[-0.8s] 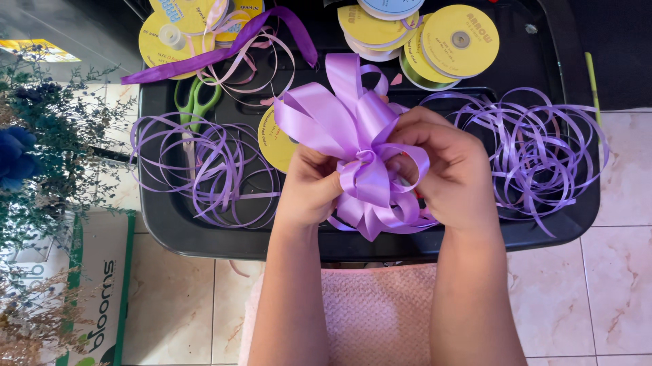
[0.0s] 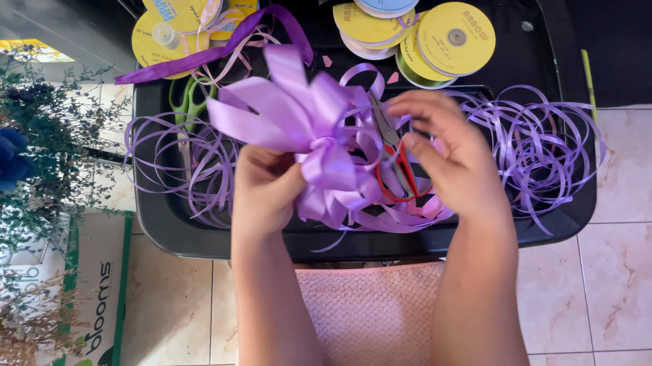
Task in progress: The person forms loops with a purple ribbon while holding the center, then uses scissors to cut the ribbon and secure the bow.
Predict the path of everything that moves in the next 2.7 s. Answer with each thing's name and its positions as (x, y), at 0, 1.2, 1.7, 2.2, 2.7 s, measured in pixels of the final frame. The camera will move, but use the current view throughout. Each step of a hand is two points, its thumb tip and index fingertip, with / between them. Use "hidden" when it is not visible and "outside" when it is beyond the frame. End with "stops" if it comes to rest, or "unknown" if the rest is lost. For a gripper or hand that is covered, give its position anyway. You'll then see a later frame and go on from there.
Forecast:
purple satin ribbon bow: (319, 147) (358, 146) (364, 152) (378, 167) (381, 171)
left hand: (322, 154)/(322, 146) (350, 160)/(347, 167) (365, 160)/(359, 173) (372, 177)/(339, 196) (370, 182)/(353, 192)
right hand: (406, 140)/(392, 115) (402, 152)/(386, 131) (397, 168)/(395, 157) (414, 176)/(406, 164) (416, 183)/(404, 173)

